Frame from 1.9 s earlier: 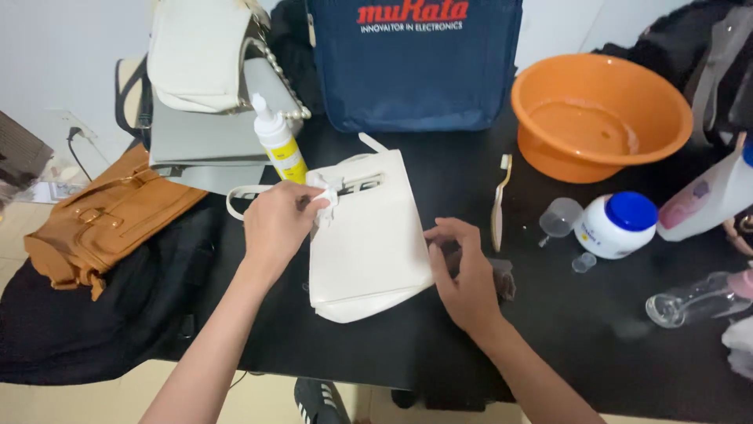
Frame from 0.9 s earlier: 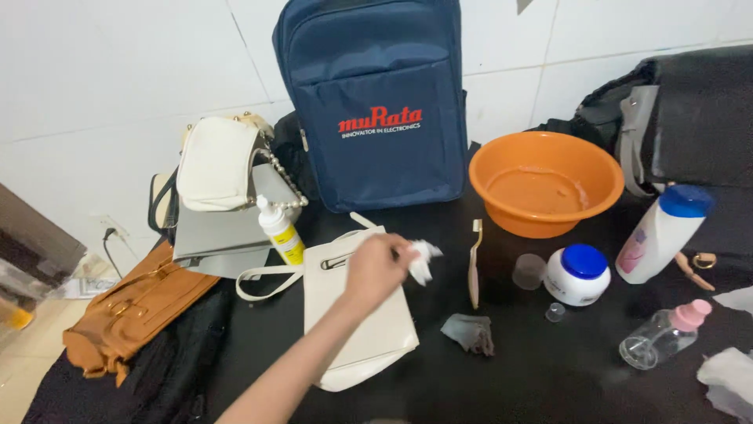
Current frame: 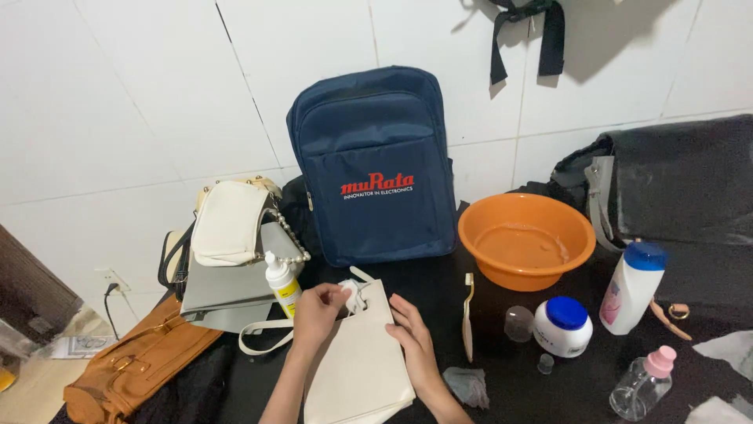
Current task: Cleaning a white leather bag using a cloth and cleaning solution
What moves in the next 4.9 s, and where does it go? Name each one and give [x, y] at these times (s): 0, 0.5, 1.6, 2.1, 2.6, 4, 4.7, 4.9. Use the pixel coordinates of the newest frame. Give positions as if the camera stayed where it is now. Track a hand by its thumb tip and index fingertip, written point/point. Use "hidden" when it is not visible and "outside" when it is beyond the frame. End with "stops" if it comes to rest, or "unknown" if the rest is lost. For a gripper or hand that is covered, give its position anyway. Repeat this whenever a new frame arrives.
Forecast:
white leather bag with slot handle: [359, 359] [360, 361] [367, 359] [368, 360] [368, 361] [369, 370] [379, 362] [371, 350]
small crumpled white cloth: [352, 294] [355, 294] [359, 296] [359, 299] [357, 305] [372, 343] [363, 339] [381, 353]
left hand: [348, 290]/[348, 294] [355, 298]/[351, 294] [357, 302]/[354, 296] [357, 305]/[357, 301] [357, 316]/[355, 312] [374, 358]/[379, 354] [366, 358]/[367, 354] [374, 368]/[380, 362]
right hand: [389, 326]/[393, 296] [390, 331]/[393, 299] [400, 317]/[397, 298] [399, 321]/[397, 301] [399, 323]/[399, 304] [404, 324]/[401, 305] [403, 326]/[401, 305] [408, 322]/[403, 305]

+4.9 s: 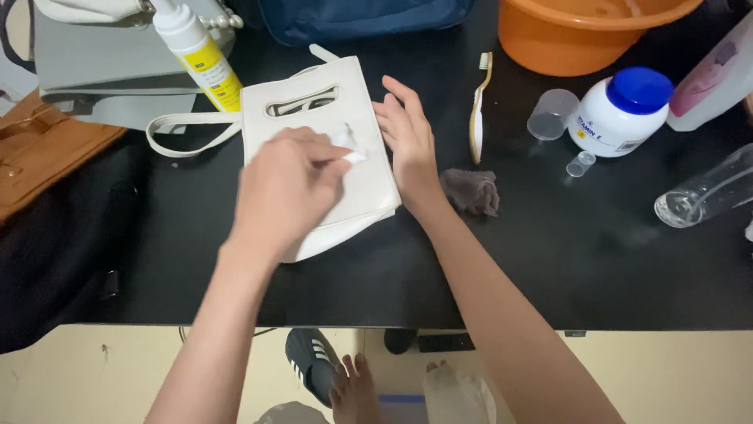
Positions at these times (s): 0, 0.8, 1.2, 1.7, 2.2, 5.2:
white leather bag with slot handle: [335, 147] [328, 157] [324, 160] [320, 158] [321, 156] [269, 144]
small crumpled white cloth: [349, 145] [308, 175] [284, 152] [307, 201] [254, 177] [241, 150]
left hand: [339, 164]/[349, 158] [292, 188]/[302, 182] [270, 174]/[286, 158] [281, 225]/[306, 216] [230, 198]/[247, 185] [228, 159]/[232, 153]
right hand: [394, 102]/[386, 80] [393, 101]/[386, 80] [390, 103]/[382, 82] [391, 101]/[381, 82] [390, 101]/[380, 83] outside/[281, 212]

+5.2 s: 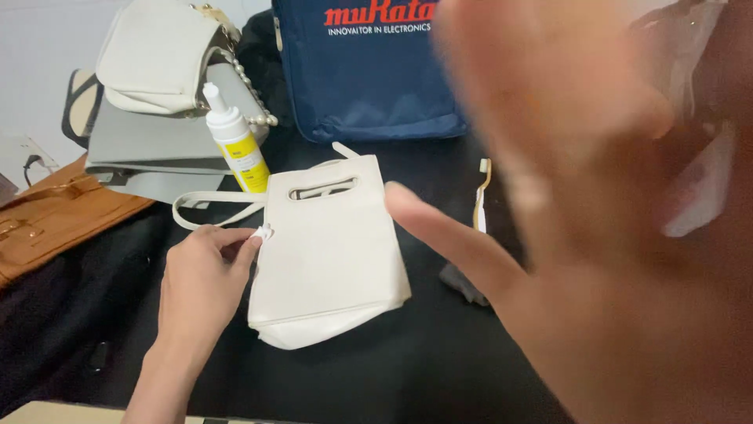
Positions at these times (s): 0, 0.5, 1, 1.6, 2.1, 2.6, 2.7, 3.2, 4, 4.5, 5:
white leather bag with slot handle: [329, 250] [351, 244] [345, 250] [352, 255] [360, 249] [355, 246] [354, 248] [349, 239] [349, 249] [350, 246] [353, 253]
small crumpled white cloth: [262, 233] [292, 233] [328, 235] [400, 217] [324, 208] [364, 236] [328, 225] [371, 245] [313, 229] [369, 239] [376, 177]
left hand: [249, 241]/[253, 235] [282, 231]/[281, 227] [320, 242]/[324, 239] [387, 226]/[395, 226] [305, 230]/[316, 221] [351, 249]/[360, 243] [314, 242]/[325, 232] [361, 256]/[372, 249] [291, 244]/[301, 236] [356, 245]/[367, 244] [360, 183]/[371, 174]
right hand: outside/[332, 306] [380, 196]/[388, 159] [385, 228]/[391, 204] [402, 237]/[401, 221] [403, 229]/[397, 209] [405, 232]/[399, 212] [402, 231]/[396, 209] [406, 233]/[400, 213] stops

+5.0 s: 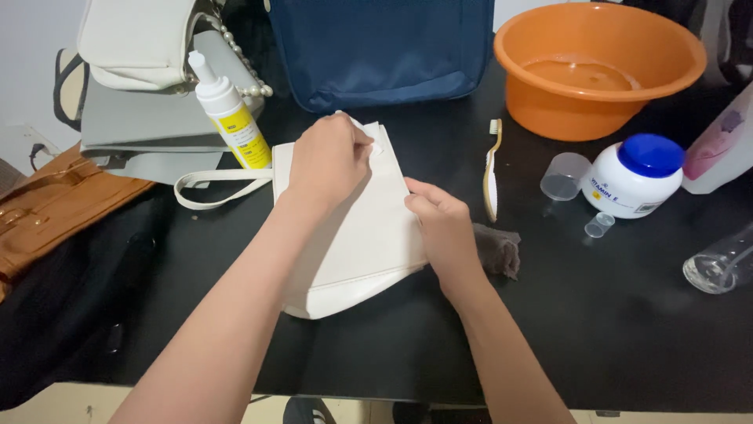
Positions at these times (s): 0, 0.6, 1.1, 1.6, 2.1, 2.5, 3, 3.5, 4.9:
white leather bag with slot handle: [353, 224] [362, 233] [346, 214] [349, 219] [345, 219] [346, 213] [346, 215] [346, 220] [307, 209]
small crumpled white cloth: [374, 144] [398, 184] [345, 250] [300, 210] [296, 274] [369, 244] [350, 252] [276, 213] [278, 156]
left hand: [357, 150]/[368, 140] [379, 194]/[387, 196] [330, 280]/[350, 277] [285, 231]/[299, 223] [286, 293]/[306, 293] [364, 270]/[371, 270] [332, 282]/[348, 284] [264, 231]/[273, 227] [285, 195]/[296, 194]
right hand: [406, 200]/[402, 182] [412, 206]/[407, 189] [420, 199]/[397, 181] [420, 197]/[397, 180] [418, 196]/[395, 181] [422, 200]/[397, 182] [417, 201]/[396, 181] [420, 202]/[403, 179] [299, 161]/[299, 140]

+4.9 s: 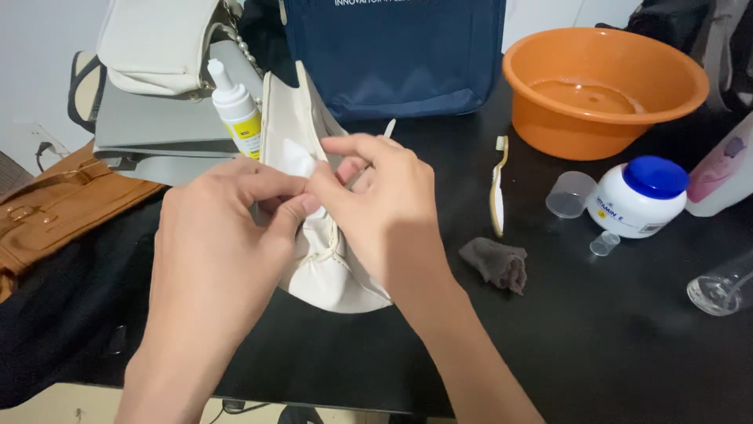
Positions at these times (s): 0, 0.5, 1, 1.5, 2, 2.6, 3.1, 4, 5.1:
white leather bag with slot handle: [324, 218] [316, 216] [304, 217] [300, 215] [360, 219] [347, 260] [364, 259] [362, 280] [379, 231]
small crumpled white cloth: [300, 165] [299, 115] [293, 117] [243, 232] [271, 213] [308, 226] [370, 245] [374, 192] [280, 241]
left hand: [304, 203]/[315, 203] [278, 154]/[308, 152] [271, 162]/[284, 179] [219, 241]/[240, 249] [248, 220]/[260, 213] [296, 237]/[307, 236] [351, 265]/[370, 277] [360, 216]/[368, 221] [259, 256]/[274, 246]
right hand: [320, 171]/[318, 150] [342, 184]/[328, 164] [334, 188]/[318, 170] [324, 187]/[339, 236] [412, 186]/[444, 220] [422, 231]/[406, 212] [414, 233]/[414, 212] [414, 241]/[412, 221] [445, 224]/[457, 202]

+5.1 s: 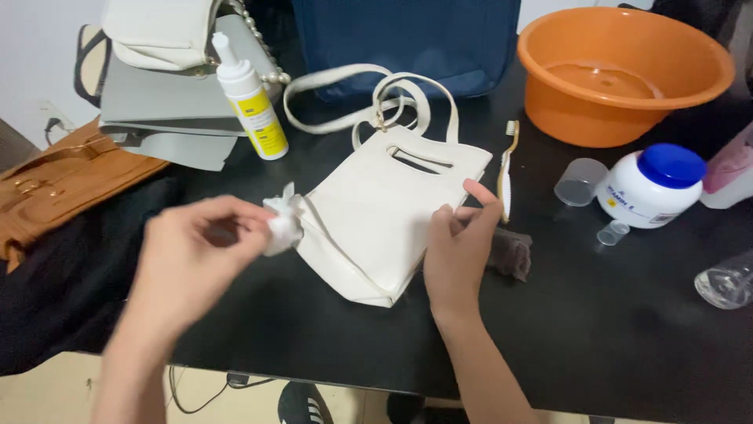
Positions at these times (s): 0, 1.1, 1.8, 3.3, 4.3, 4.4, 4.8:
small crumpled white cloth: [282, 221] [347, 239] [331, 226] [295, 210] [291, 213] [291, 221] [330, 275]
left hand: [261, 236]/[276, 226] [363, 273]/[368, 268] [334, 248]/[336, 230] [296, 235]/[294, 227] [293, 229]/[292, 226] [295, 242]/[294, 236] [329, 275]/[330, 276]

